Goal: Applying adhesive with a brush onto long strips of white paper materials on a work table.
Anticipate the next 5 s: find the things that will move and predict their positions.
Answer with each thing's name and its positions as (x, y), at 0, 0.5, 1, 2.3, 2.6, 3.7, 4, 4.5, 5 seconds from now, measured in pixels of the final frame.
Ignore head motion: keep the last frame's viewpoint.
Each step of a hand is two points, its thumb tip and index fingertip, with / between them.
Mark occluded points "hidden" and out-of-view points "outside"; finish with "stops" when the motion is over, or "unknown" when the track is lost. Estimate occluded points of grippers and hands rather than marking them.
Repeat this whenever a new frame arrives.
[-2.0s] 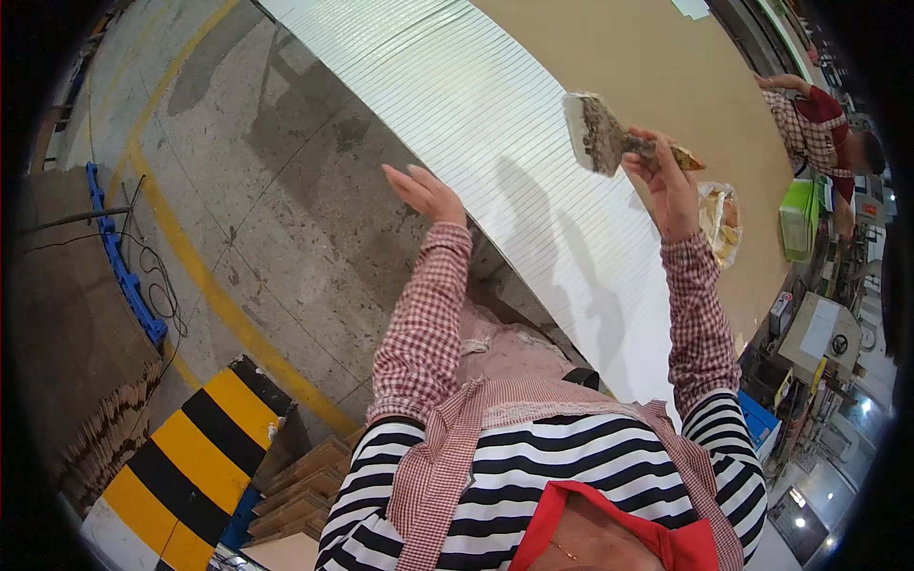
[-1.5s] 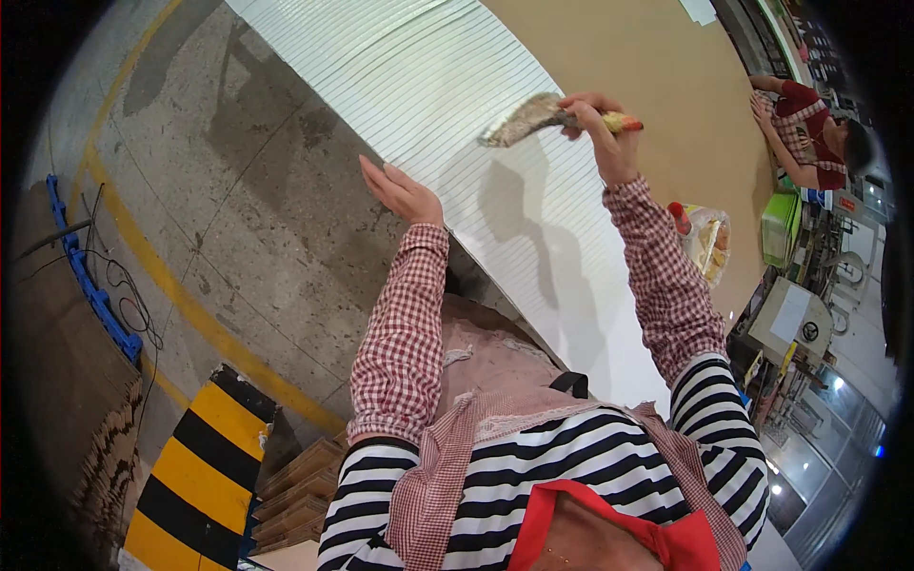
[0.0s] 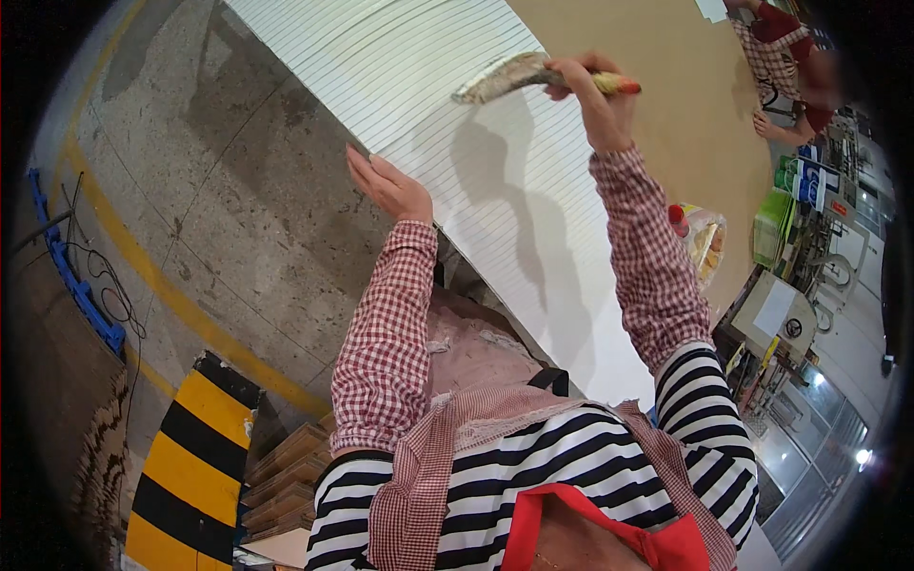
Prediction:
wide glue brush with a red-tipped yellow handle: (537, 71) (565, 114) (578, 141) (537, 71) (565, 140) (584, 205) (585, 223) (596, 204) (606, 236)
left hand: (374, 155)/(347, 147) (374, 154)/(347, 146) (371, 154)/(345, 146) (428, 209)/(404, 188) (426, 212)/(402, 193) (420, 212)/(394, 194) (420, 225)/(393, 211) (452, 250)/(429, 227) (449, 249)/(425, 230)
right hand: (563, 61)/(557, 70) (596, 116)/(588, 120) (608, 143)/(599, 146) (555, 58)/(549, 65) (582, 122)/(580, 136) (597, 204)/(594, 206) (598, 224)/(594, 228) (615, 203)/(607, 206) (629, 238)/(621, 239)

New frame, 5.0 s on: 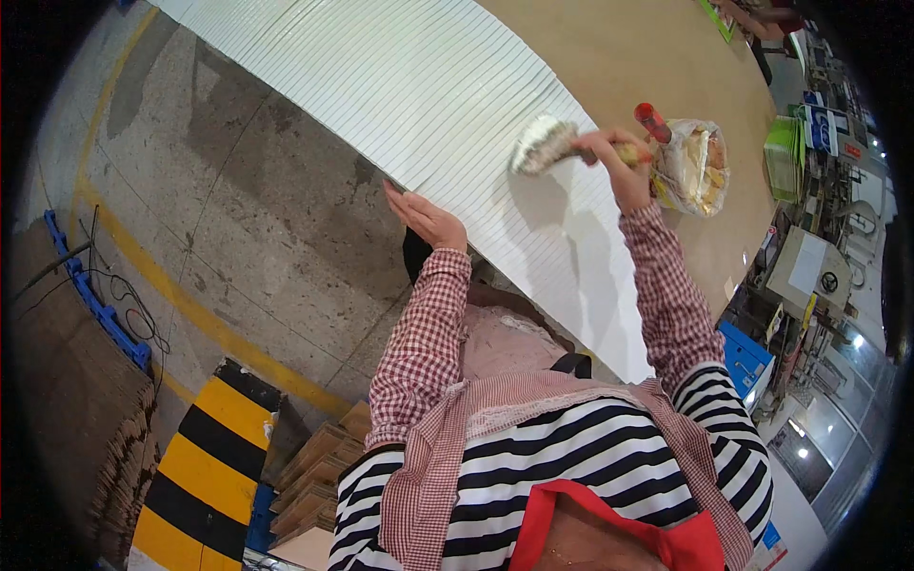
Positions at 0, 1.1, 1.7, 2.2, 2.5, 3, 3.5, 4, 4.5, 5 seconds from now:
wide glue brush with a red-tipped yellow handle: (567, 146) (553, 75) (527, 78) (457, 18) (527, 98) (742, 223) (766, 193) (713, 156) (727, 161) (726, 161)
right hand: (594, 142)/(586, 146) (589, 70)/(578, 72) (552, 69)/(547, 80) (470, 4)/(478, 19) (538, 82)/(546, 98) (764, 240)/(761, 231) (786, 195)/(785, 193) (724, 160)/(725, 159) (753, 156)/(749, 151) (757, 162)/(751, 155)

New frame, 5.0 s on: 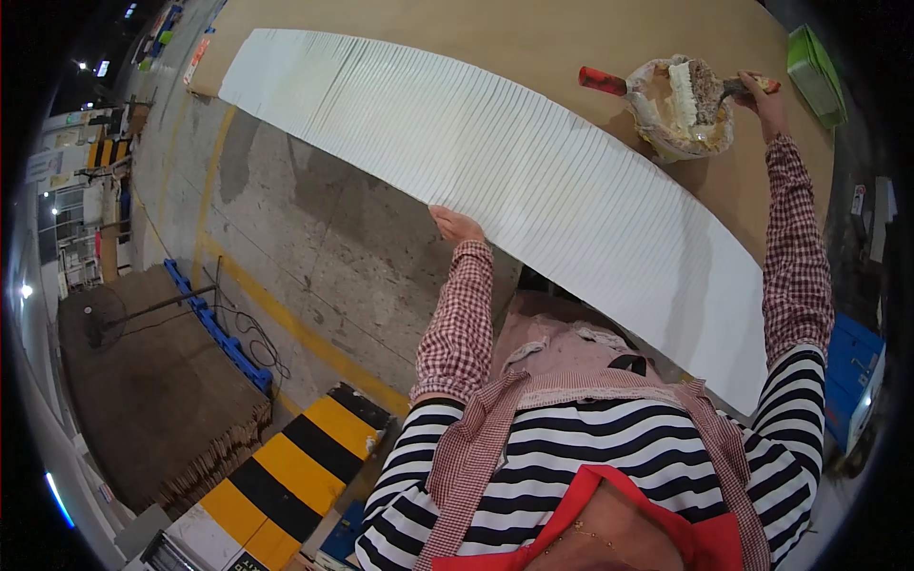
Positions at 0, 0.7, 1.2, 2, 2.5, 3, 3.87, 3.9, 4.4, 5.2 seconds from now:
wide glue brush with a red-tipped yellow handle: (717, 90) (616, 199) (687, 264) (690, 278) (582, 169) (724, 299) (586, 162) (568, 151) (614, 231) (469, 158)
left hand: (432, 207)/(430, 208) (511, 237)/(485, 234) (505, 231)/(479, 227) (503, 235)/(477, 229) (511, 232)/(483, 227) (507, 231)/(480, 226) (512, 233)/(487, 228) (513, 232)/(488, 226) (516, 235)/(490, 229) (524, 229)/(496, 223)
right hand: (741, 73)/(738, 72) (642, 200)/(643, 199) (696, 267)/(702, 269) (699, 281)/(706, 282) (595, 160)/(599, 163) (734, 287)/(738, 294) (585, 143)/(597, 151) (568, 133)/(581, 141) (608, 211)/(620, 207) (474, 154)/(479, 153)

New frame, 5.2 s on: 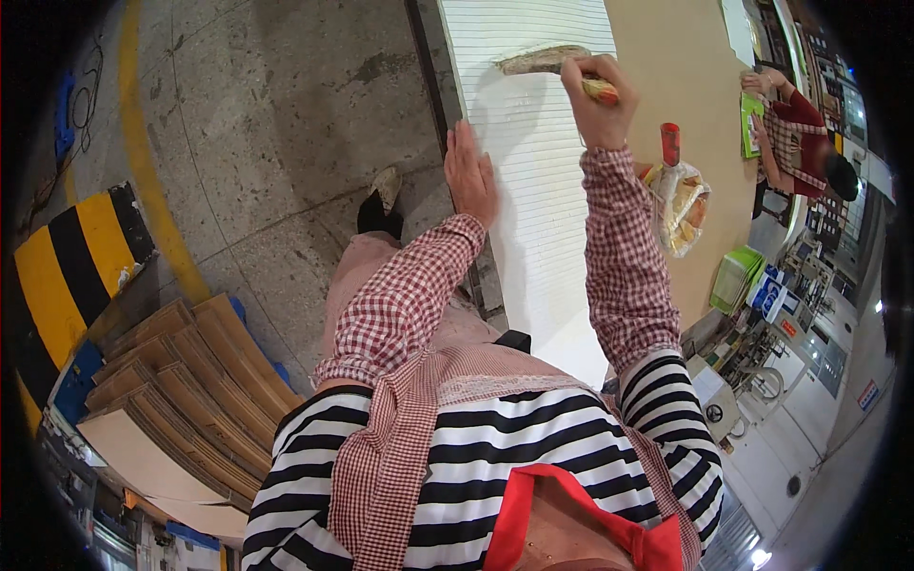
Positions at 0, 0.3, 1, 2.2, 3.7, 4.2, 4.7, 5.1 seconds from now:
wide glue brush with a red-tipped yellow handle: (560, 63) (564, 103) (565, 110) (565, 232) (657, 172) (608, 161) (609, 177) (613, 188)
left hand: (485, 155)/(463, 124) (481, 158)/(458, 125) (485, 155)/(464, 123) (476, 152)/(453, 121) (449, 132)/(423, 105) (441, 72)/(426, 56) stops
right hand: (569, 66)/(575, 72) (569, 109)/(576, 110) (571, 119)/(577, 122) (570, 242)/(576, 246) (692, 200)/(682, 187) (624, 166)/(620, 174) (625, 181)/(621, 189) (627, 185)/(624, 194)

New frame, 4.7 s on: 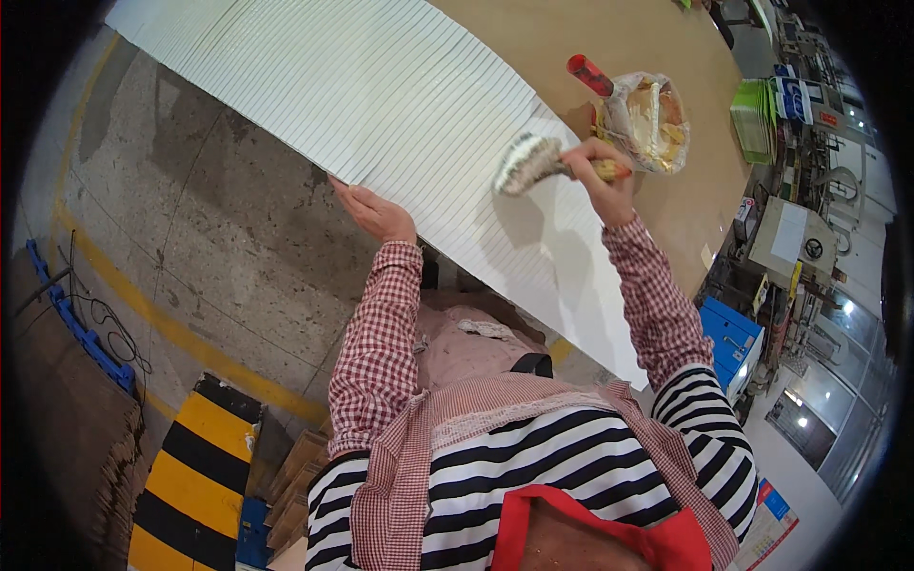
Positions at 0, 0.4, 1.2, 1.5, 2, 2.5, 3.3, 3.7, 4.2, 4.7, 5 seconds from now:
wide glue brush with a red-tipped yellow handle: (551, 164) (562, 172) (534, 130) (508, 82) (548, 137) (568, 159) (601, 214) (612, 235) (636, 202) (614, 237) (609, 228)
left hand: (351, 188)/(333, 176) (353, 190)/(331, 177) (357, 188)/(340, 177) (359, 187)/(341, 175) (354, 194)/(330, 185) (421, 233)/(390, 218) unknown
right hand: (569, 157)/(571, 165) (573, 159)/(577, 169) (553, 118)/(552, 127) (527, 69)/(522, 75) (576, 132)/(569, 138) (593, 150)/(588, 155) (622, 205)/(618, 209) (634, 226)/(629, 233) (673, 207)/(660, 200) (632, 231)/(624, 234) (626, 222)/(618, 225)

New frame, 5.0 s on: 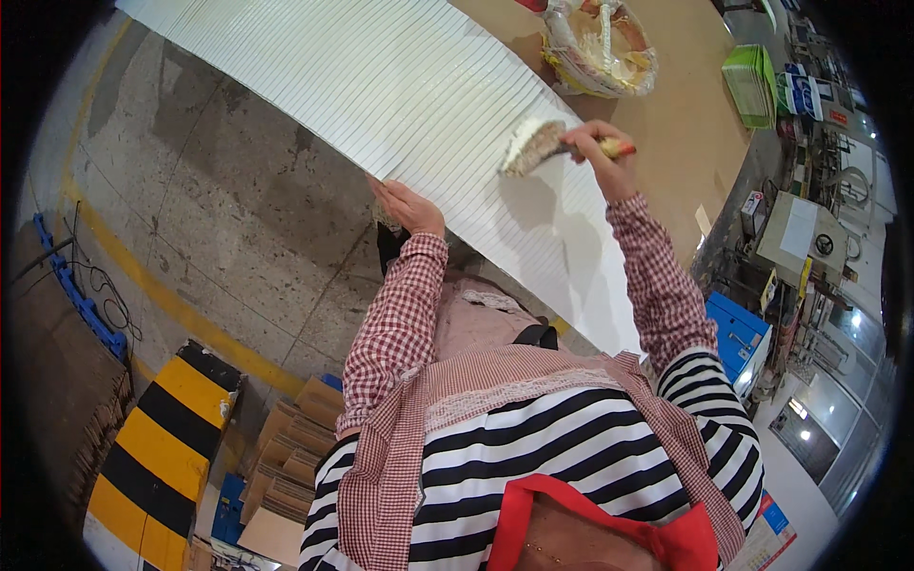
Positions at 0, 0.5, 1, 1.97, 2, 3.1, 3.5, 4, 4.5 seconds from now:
wide glue brush with a red-tipped yellow handle: (557, 143) (576, 161) (546, 132) (487, 163) (477, 157) (500, 195) (507, 199) (443, 155) (450, 167)
right hand: (576, 134)/(569, 139) (597, 152)/(591, 155) (566, 125)/(560, 126) (498, 172)/(503, 171) (491, 164)/(495, 164) (514, 209)/(517, 210) (525, 215)/(529, 216) (450, 160)/(453, 157) (456, 175)/(461, 172)

